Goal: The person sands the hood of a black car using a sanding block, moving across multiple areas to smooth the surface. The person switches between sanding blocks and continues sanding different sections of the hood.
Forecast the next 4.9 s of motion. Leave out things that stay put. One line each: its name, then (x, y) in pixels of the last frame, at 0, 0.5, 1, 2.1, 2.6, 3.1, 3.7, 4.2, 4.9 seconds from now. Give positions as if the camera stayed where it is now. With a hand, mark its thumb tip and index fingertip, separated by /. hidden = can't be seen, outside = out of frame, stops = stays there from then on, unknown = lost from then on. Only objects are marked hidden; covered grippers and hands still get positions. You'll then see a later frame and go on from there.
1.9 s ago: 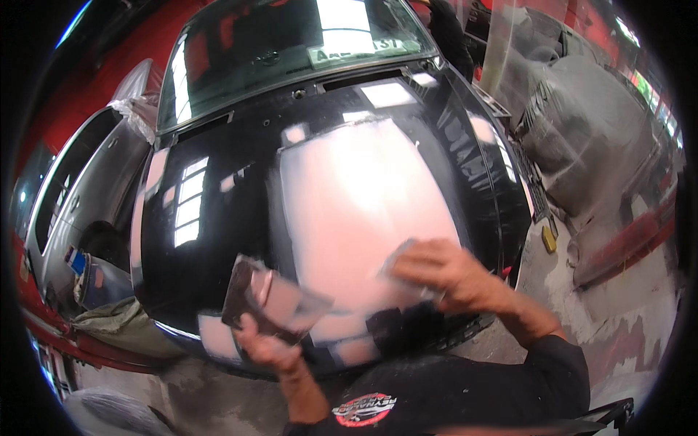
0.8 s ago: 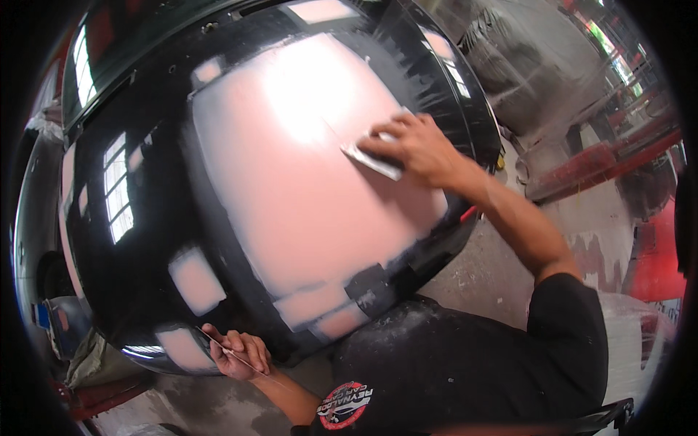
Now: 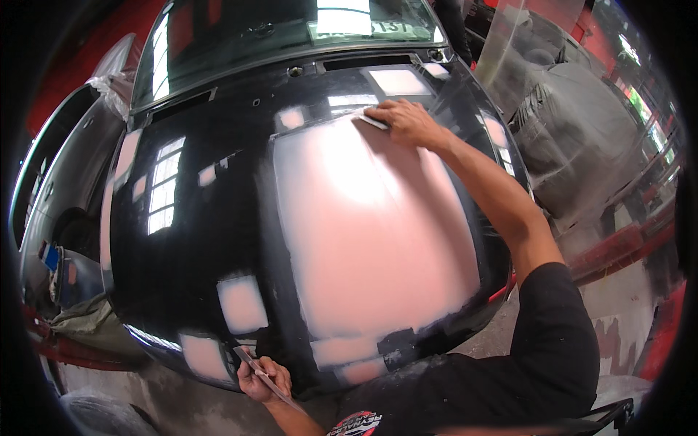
metal plate with pink filler: (265, 378) (253, 375) (252, 369) (297, 275) (342, 285) (262, 357) (277, 376) (268, 371) (280, 378)
metal filler spreader: (372, 120) (409, 210) (459, 316) (365, 294) (389, 275) (447, 139) (402, 111) (474, 245) (435, 122)
left hand: (239, 364)/(239, 343) (234, 362)/(233, 341) (232, 355)/(235, 334) (265, 283)/(271, 264) (313, 288)/(313, 261) (224, 365)/(227, 337) (240, 364)/(258, 351) (239, 356)/(241, 329) (244, 363)/(271, 365)
right hand: (393, 127)/(367, 113) (426, 216)/(399, 201) (464, 333)/(445, 317) (392, 317)/(365, 337) (402, 286)/(375, 281) (455, 150)/(436, 131) (426, 118)/(401, 111) (486, 264)/(465, 237) (451, 133)/(425, 114)

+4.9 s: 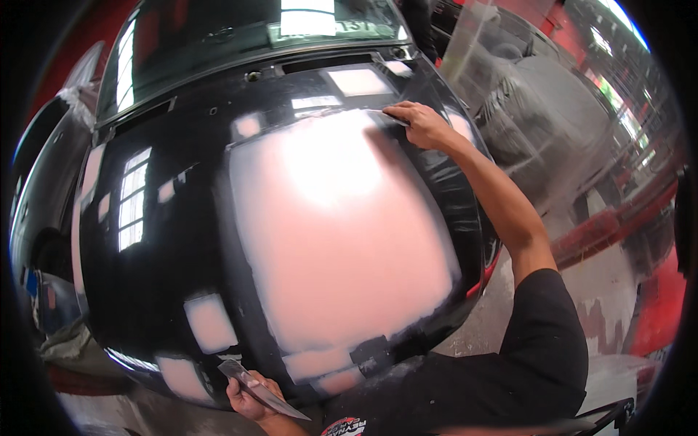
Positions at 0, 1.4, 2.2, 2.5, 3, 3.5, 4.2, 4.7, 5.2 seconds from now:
metal plate with pink filler: (260, 390) (318, 335) (257, 390) (252, 386) (264, 368) (359, 408) (250, 412) (260, 386) (266, 388)
metal filler spreader: (397, 118) (405, 360) (328, 126) (388, 244) (455, 325) (429, 371) (432, 391) (370, 378) (347, 366)
left hand: (223, 378)/(249, 378) (277, 338)/(287, 319) (226, 382)/(226, 359) (216, 376)/(237, 367) (231, 370)/(240, 349) (340, 410)/(344, 384) (241, 424)/(225, 408) (242, 384)/(242, 368) (246, 387)/(246, 372)
right hand: (415, 128)/(386, 110) (417, 368)/(401, 370) (350, 129)/(324, 119) (405, 250)/(377, 230) (465, 342)/(445, 322) (434, 389)/(418, 381) (433, 399)/(424, 379) (377, 388)/(351, 375) (349, 374)/(323, 359)

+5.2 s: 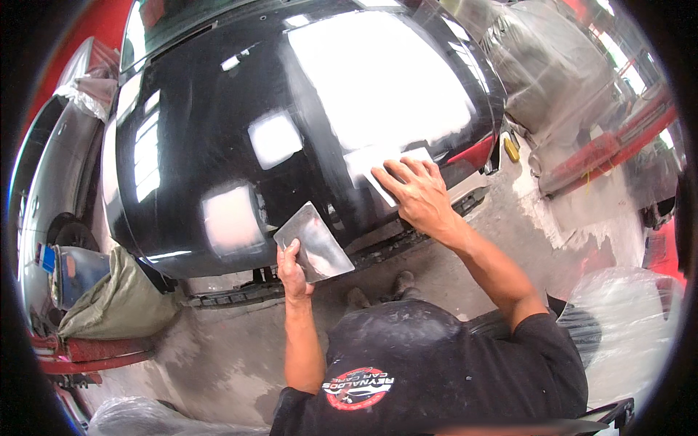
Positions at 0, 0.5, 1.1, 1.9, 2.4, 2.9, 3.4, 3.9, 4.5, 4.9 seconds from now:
metal plate with pink filler: (314, 243) (318, 244) (319, 245) (317, 247) (316, 248) (313, 249) (311, 252) (315, 248) (311, 248) (352, 250)
metal filler spreader: (399, 178) (396, 185) (375, 168) (378, 166) (407, 198) (385, 172) (409, 223) (368, 166) (403, 229) (412, 271)
left hand: (293, 243)/(293, 228) (299, 246)/(297, 226) (302, 245)/(296, 221) (300, 247)/(292, 223) (298, 247)/(290, 222) (297, 248)/(286, 224) (293, 249)/(283, 224) (299, 248)/(289, 223) (294, 247)/(285, 223) (338, 247)/(338, 231)
right hand: (400, 191)/(378, 170) (395, 202)/(373, 181) (390, 182)/(362, 163) (384, 182)/(364, 161) (412, 213)/(390, 194) (390, 188)/(369, 174) (407, 240)/(392, 223) (377, 175)/(352, 160) (402, 248)/(382, 235) (411, 289)/(396, 275)

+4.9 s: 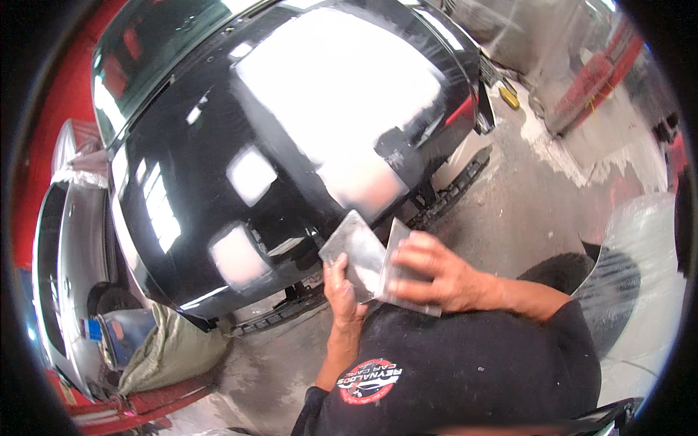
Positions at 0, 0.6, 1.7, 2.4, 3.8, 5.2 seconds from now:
metal plate with pink filler: (356, 255) (387, 266) (234, 312) (229, 292) (234, 291) (243, 294)
metal filler spreader: (410, 268) (462, 239) (333, 275) (263, 154) (284, 155) (262, 323)
left hand: (341, 257)/(338, 241) (369, 258)/(371, 244) (223, 329)/(218, 316) (211, 284)/(216, 265) (217, 284)/(222, 264) (229, 294)/(229, 280)
right hand: (415, 285)/(391, 278) (464, 236)/(463, 209) (356, 282)/(323, 264) (281, 149)/(261, 148) (297, 160)/(272, 158) (282, 346)/(256, 340)

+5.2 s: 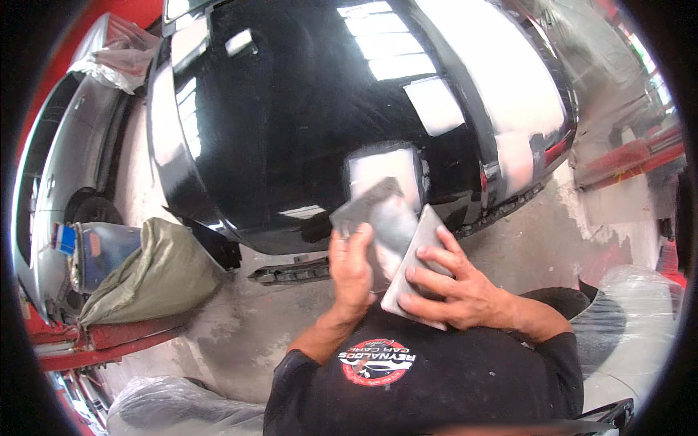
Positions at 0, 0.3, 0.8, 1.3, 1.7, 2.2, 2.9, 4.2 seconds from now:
metal plate with pink filler: (377, 231) (389, 258) (324, 246) (320, 239) (319, 244) stops
metal filler spreader: (420, 269) (469, 241) (426, 284) (404, 166) (398, 170) (409, 221) (408, 212) (404, 161)
left hand: (357, 227)/(355, 209) (370, 253)/(371, 230) (306, 257)/(296, 235) (306, 231)/(315, 218) (306, 234)/(315, 222) (306, 235)/(317, 222) (306, 237)/(316, 221) (302, 240)/(309, 221)
right hand: (431, 300)/(416, 290) (462, 267)/(451, 247) (444, 297)/(414, 279) (426, 179)/(396, 154) (404, 186)/(384, 161) (415, 236)/(396, 207) (410, 225)/(388, 195) (406, 171)/(390, 153)

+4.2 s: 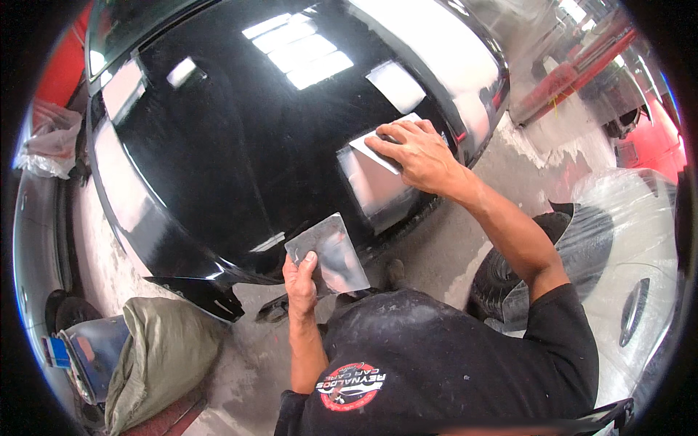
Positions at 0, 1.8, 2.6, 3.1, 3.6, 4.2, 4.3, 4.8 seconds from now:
metal plate with pink filler: (328, 256) (327, 259) (326, 256) (327, 258) (321, 256) (369, 252) (365, 254) (344, 269)
metal filler spreader: (386, 144) (373, 161) (401, 158) (385, 198) (410, 224) (426, 241) (439, 227) (392, 131)
left hand: (309, 255)/(308, 235) (308, 259)/(307, 239) (309, 255)/(308, 234) (311, 257)/(311, 235) (299, 252)/(297, 231) (352, 241)/(352, 226) (347, 246)/(346, 227) (322, 267)/(320, 245)
right hand: (390, 153)/(370, 141) (375, 177)/(359, 162) (402, 176)/(379, 151) (385, 212)/(368, 193) (413, 243)/(399, 222) (421, 271)/(411, 256) (434, 245)/(426, 224) (395, 145)/(381, 128)

